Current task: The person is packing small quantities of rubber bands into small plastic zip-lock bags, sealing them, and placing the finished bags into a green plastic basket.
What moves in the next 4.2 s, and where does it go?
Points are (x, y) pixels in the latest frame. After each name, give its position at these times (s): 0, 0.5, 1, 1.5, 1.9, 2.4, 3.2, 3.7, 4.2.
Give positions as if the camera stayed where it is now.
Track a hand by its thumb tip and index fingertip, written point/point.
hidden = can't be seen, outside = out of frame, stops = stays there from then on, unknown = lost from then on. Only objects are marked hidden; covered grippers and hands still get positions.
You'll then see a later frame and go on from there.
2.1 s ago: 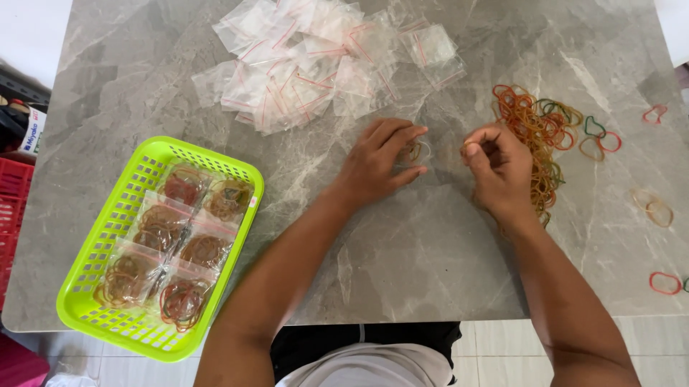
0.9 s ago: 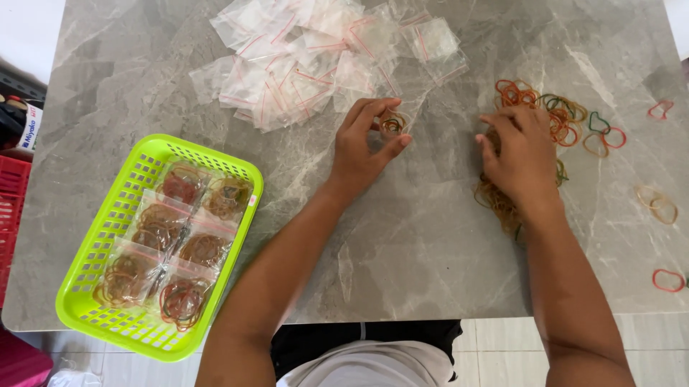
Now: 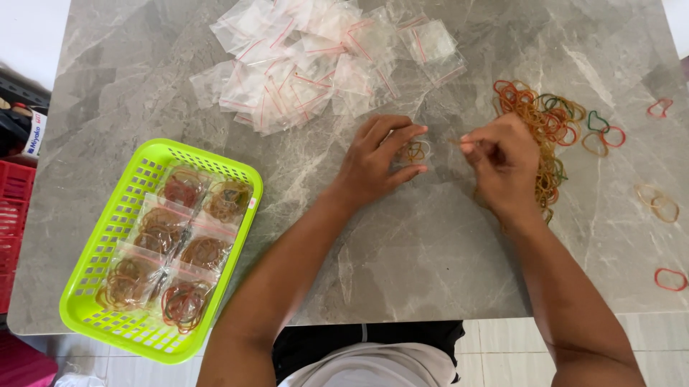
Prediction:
small clear zip-lock bag of rubber bands: (412, 152) (419, 157) (417, 160) (411, 167) (416, 161) (413, 161) (410, 154) (407, 153) (411, 160)
tan rubber band: (458, 143) (432, 160) (424, 161) hidden hidden hidden hidden hidden hidden
left hand: (428, 163)/(423, 129) (433, 170)/(428, 133) (435, 172)/(431, 136) (435, 175)/(434, 140) (435, 175)/(432, 132) (434, 176)/(430, 134) (424, 170)/(409, 122) (426, 169)/(410, 122) (427, 173)/(416, 128)
right hand: (462, 140)/(463, 138) (444, 158)/(443, 157) (432, 161)/(431, 159) (415, 188)/(412, 170) (419, 179)/(418, 157) (409, 183)/(407, 164) (419, 183)/(438, 145) (416, 176)/(417, 148) (418, 177)/(421, 161)

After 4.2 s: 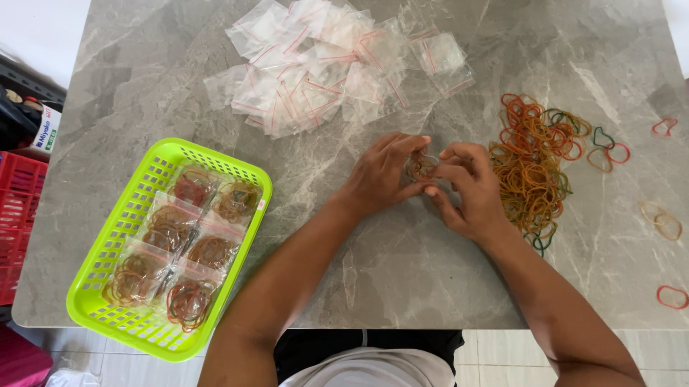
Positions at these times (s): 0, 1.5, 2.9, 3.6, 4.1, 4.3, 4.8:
small clear zip-lock bag of rubber bands: (421, 168) (429, 161) (421, 170) (417, 181) (436, 167) (434, 168) (436, 178)
left hand: (436, 182)/(427, 137) (428, 170)/(428, 136) (418, 151)/(416, 149) (427, 160)/(422, 154) (423, 155)/(420, 148) (424, 157)/(420, 150) (423, 160)/(419, 157)
right hand: (427, 185)/(431, 169) (455, 154)/(454, 150) (440, 164)/(437, 161) (431, 173)/(427, 169) (463, 151)/(475, 134) (460, 152)/(473, 136) (459, 156)/(476, 137)

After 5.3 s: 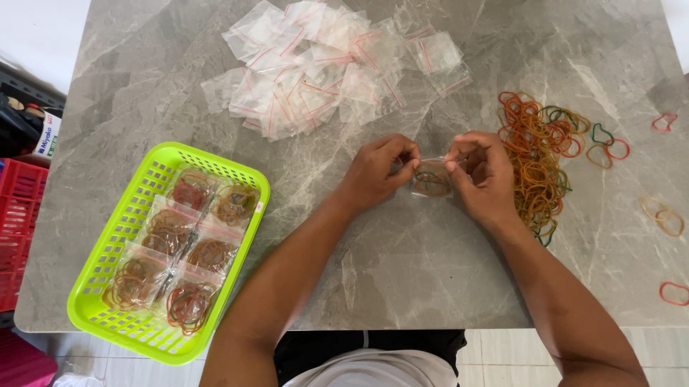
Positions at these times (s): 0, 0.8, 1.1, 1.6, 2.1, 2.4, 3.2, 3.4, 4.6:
small clear zip-lock bag of rubber bands: (432, 178) (431, 188) (428, 192) (424, 192) (434, 180) (435, 176) (435, 161) (439, 160) (433, 170)
right hand: (449, 160)/(461, 140) (442, 165)/(449, 152) (437, 168)/(442, 153) (432, 170)/(434, 154) (446, 159)/(457, 145) (455, 154)/(466, 138) (440, 161)/(455, 126) (431, 167)/(428, 149) (432, 168)/(433, 175)

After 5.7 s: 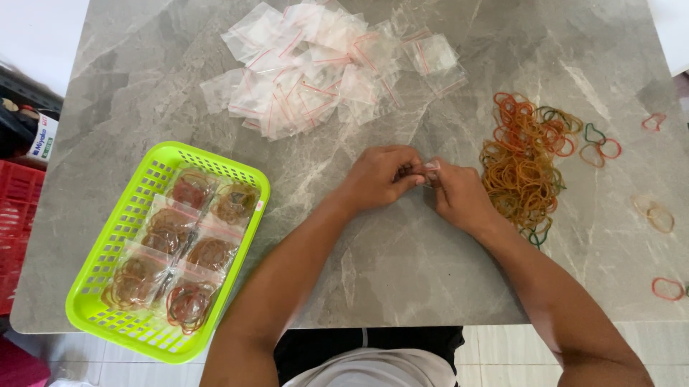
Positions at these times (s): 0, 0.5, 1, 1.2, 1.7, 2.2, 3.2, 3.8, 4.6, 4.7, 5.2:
small clear zip-lock bag of rubber bands: (426, 173) (432, 161) (424, 173) (418, 178) (418, 169) (419, 166) (415, 178) (435, 149) (436, 137) (432, 137) (421, 144)
left hand: (423, 176)/(417, 173) (417, 155)/(413, 151) (417, 162)/(415, 156) (415, 162)/(412, 160) (416, 152)/(413, 146) (410, 144)/(407, 144) (420, 159)/(417, 153) (419, 160)/(416, 147) (420, 155)/(416, 142) (414, 157)/(411, 145) (410, 149)/(403, 141)
right hand: (430, 173)/(432, 185) (430, 169)/(431, 150) (438, 155)/(440, 160) (433, 159)/(436, 162) (438, 156)/(442, 162) (444, 155)/(448, 159) (431, 157)/(437, 163) (465, 142)/(465, 142) (432, 164)/(443, 158) (435, 159)/(441, 154) (425, 165)/(432, 160)

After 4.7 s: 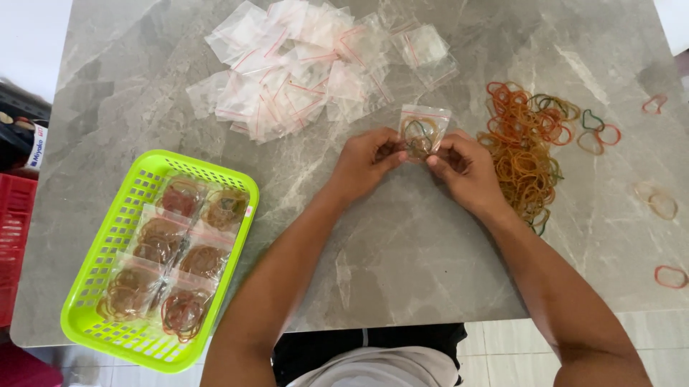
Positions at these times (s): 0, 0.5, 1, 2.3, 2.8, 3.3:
small clear zip-lock bag of rubber bands: (422, 132) (410, 141) (418, 131) (199, 205) (119, 247) (111, 267)
left hand: (405, 154)/(401, 142) (399, 146)/(391, 138) (406, 134)/(399, 125) (180, 218)/(161, 216) (106, 261)/(104, 252) (96, 286)/(93, 281)
right hand: (426, 155)/(432, 149) (416, 162)/(424, 156) (431, 126)/(437, 125) (294, 119)/(292, 100) unknown

